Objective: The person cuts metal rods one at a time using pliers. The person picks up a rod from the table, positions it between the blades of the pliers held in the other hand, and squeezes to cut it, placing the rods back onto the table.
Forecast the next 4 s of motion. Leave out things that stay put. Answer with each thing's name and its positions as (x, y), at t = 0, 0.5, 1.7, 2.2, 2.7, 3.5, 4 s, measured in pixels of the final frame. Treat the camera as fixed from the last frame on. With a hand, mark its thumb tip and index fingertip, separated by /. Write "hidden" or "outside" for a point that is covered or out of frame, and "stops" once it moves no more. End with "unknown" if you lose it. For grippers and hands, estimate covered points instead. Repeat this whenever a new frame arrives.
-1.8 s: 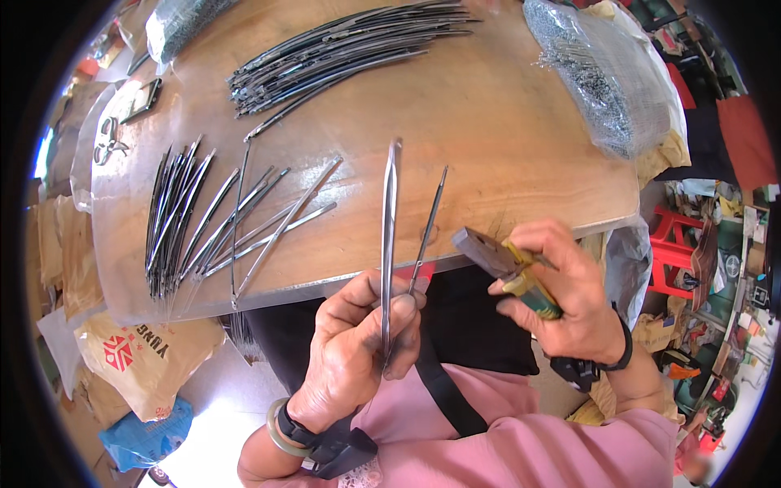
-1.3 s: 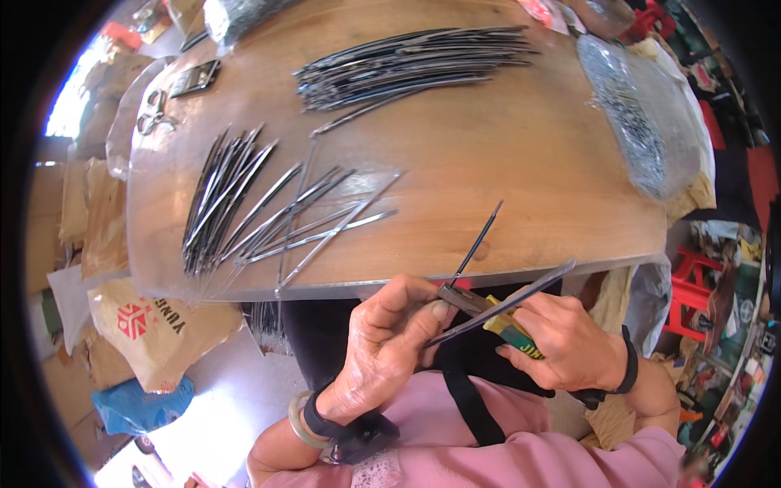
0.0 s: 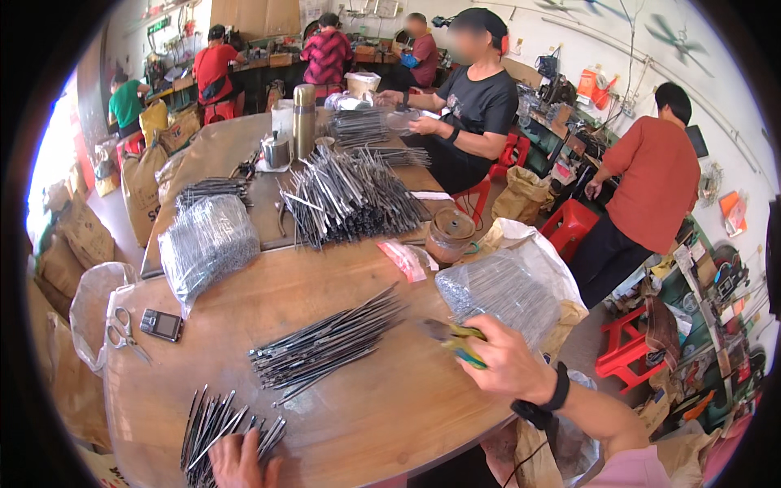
yellow and green pliers: (459, 342) (475, 336) (519, 380) (496, 385) (485, 401) (447, 429) (436, 446)
hinged metal rod: (323, 373) (318, 383) (332, 448) (359, 460) (347, 472) (362, 457) (357, 464)
left hand: (270, 455)/(252, 433) (293, 416)/(288, 413) outside/(347, 458) outside outside outside outside
right hand: (468, 362)/(463, 345) (492, 355)/(488, 337) (527, 393)/(513, 384) (499, 413)/(490, 408) (472, 439)/(470, 432) (442, 465)/(436, 460) (436, 474)/(435, 464)

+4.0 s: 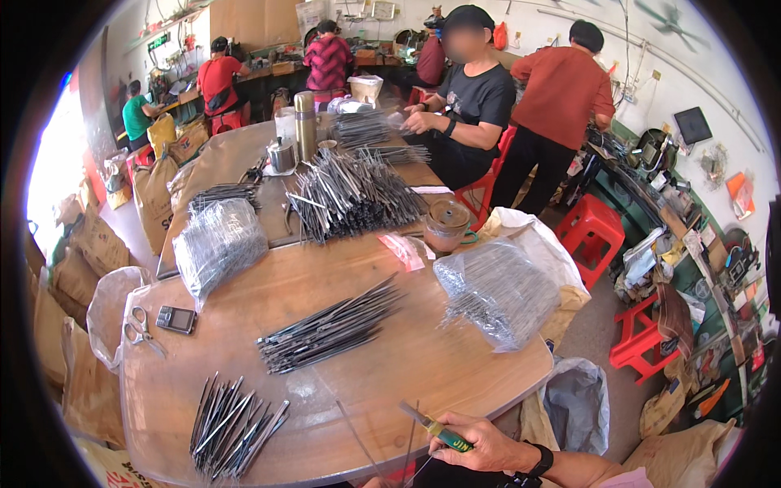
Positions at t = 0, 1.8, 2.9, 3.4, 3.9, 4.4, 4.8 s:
yellow and green pliers: (437, 428) hidden (419, 451) (413, 457) (400, 471) (450, 460) (421, 478)
hinged metal rod: (360, 445) (335, 453) (376, 461) (387, 462) (397, 462) (440, 484) outside
left hand: outside outside outside outside (416, 484)/(422, 485) (399, 474)/(394, 471) (383, 477)/(374, 478)
right hand: (436, 456)/(436, 447) (659, 442)/(658, 467) (445, 462)/(434, 448) (445, 463)/(436, 454) (443, 474)/(428, 464) (459, 483)/(453, 468) outside/(442, 475)

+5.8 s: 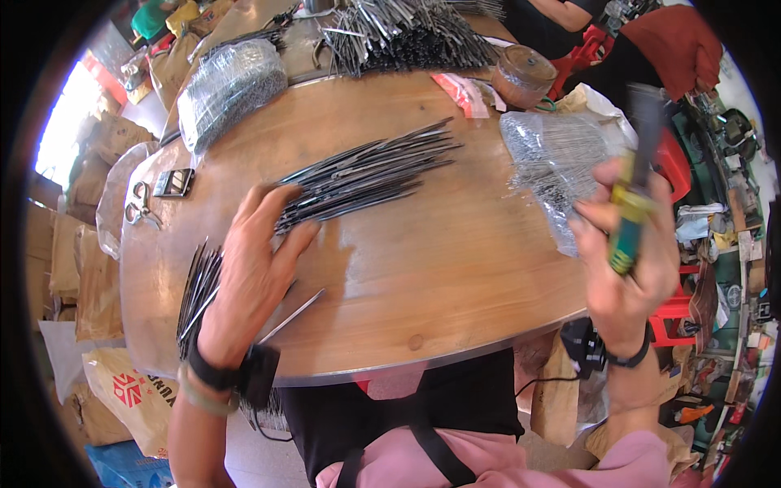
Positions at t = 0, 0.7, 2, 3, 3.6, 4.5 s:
yellow and green pliers: (635, 189) (615, 284) (437, 345) (473, 378) (446, 383) (436, 384)
hinged metal rod: hidden (333, 199) (371, 347) (413, 374) (426, 386) (409, 373)
left hand: (304, 224)/(299, 198) (309, 235)/(304, 233) (405, 420)/(413, 411) (405, 385)/(412, 388) (394, 382)/(399, 382) (385, 379)/(388, 382)
right hand: (584, 218)/(590, 205) (590, 310)/(587, 306) (481, 369)/(474, 350) (468, 420)/(473, 384) (459, 416)/(455, 387) (448, 422)/(452, 391)

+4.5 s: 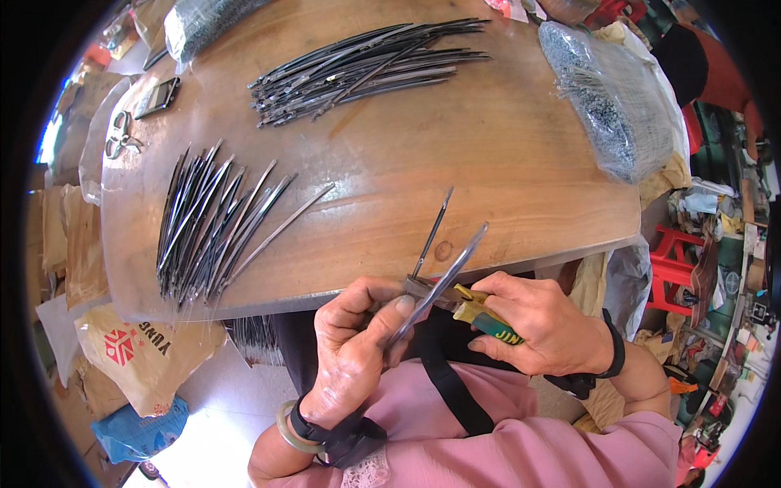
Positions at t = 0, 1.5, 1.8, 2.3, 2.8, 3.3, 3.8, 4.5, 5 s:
yellow and green pliers: (464, 306) (506, 230) (506, 229) (506, 232) (517, 235) (536, 215) (437, 299) (446, 312) (537, 293)
hinged metal rod: (437, 289) (374, 325) (348, 383) (382, 309) (363, 299) (362, 310) (373, 303) (399, 300) (384, 292)
left hand: (407, 297)/(409, 302) (414, 332)/(428, 330) (403, 384)/(419, 354) (407, 392)/(431, 358) (403, 348)/(404, 357) (412, 360)/(405, 365) (426, 366)/(418, 368) (410, 373)/(429, 351) (430, 337)/(436, 339)
right hand: (477, 354)/(482, 316) (490, 267)/(478, 263) (491, 267)/(479, 262) (491, 272)/(482, 264) (497, 281)/(488, 282) (504, 269)/(512, 251) (479, 325)/(480, 301) (501, 335)/(492, 316) (519, 325)/(524, 303)

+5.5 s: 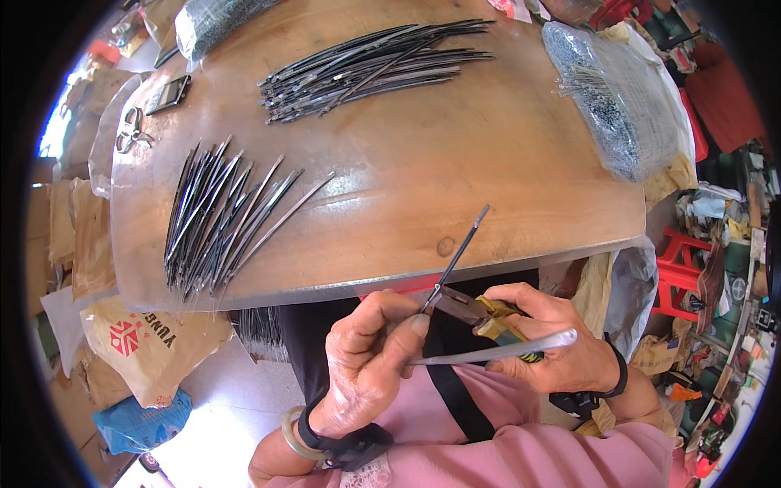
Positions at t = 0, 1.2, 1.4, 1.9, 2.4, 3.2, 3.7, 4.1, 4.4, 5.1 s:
yellow and green pliers: (488, 320) (619, 81) (715, 127) (661, 231) (642, 218) (460, 266) (452, 308) (513, 311) (460, 310) (525, 101)
hinged metal rod: hidden hidden hidden (322, 193) (363, 261) (410, 273) (413, 272) (495, 311) (443, 298) (313, 230)
left hand: (420, 318)/(422, 320) (332, 121)/(323, 93) (314, 110)/(311, 105) (329, 291)/(343, 279) (422, 343)/(429, 313) (422, 343)/(440, 321) (455, 302)/(463, 320) (445, 316)/(450, 319) (406, 295)/(407, 303) (256, 255)/(249, 243)
right hand: (488, 364)/(486, 325) (617, 108)/(634, 87) (688, 145)/(696, 133) (667, 244)/(660, 232) (615, 268)/(609, 251) (514, 292)/(505, 269) (508, 309)/(502, 291) (512, 354)/(511, 317) (483, 346)/(491, 314) (571, 142)/(570, 120)

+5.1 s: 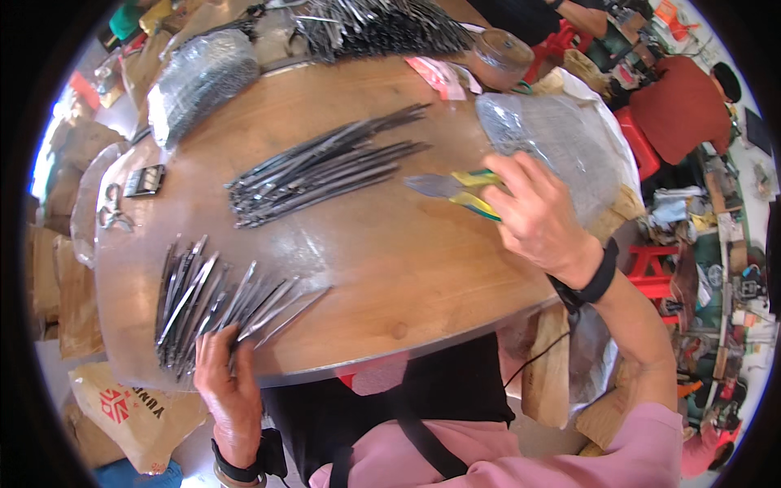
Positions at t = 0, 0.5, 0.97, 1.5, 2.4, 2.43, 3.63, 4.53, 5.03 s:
yellow and green pliers: (461, 192) (678, 215) (604, 251) (524, 297) (411, 347) (409, 347) (456, 377) (329, 266) (263, 251)
hinged metal rod: hidden hidden (239, 215) (326, 344) (377, 343) (377, 344) (436, 412) hidden hidden
left hand: (243, 345)/(236, 335) (263, 196)/(260, 183) (241, 247)/(240, 248) (386, 414)/(391, 391) (402, 420)/(401, 418) (400, 421)/(402, 417) (382, 397)/(387, 389) (207, 331)/(197, 325) (218, 351)/(203, 335)
right hand: (506, 221)/(502, 203) (619, 232)/(631, 216) (592, 277)/(587, 268) (537, 337)/(527, 325) (464, 363)/(452, 346) (464, 364)/(452, 347) (460, 412)/(456, 387) (354, 298)/(345, 274) (289, 281)/(289, 255)

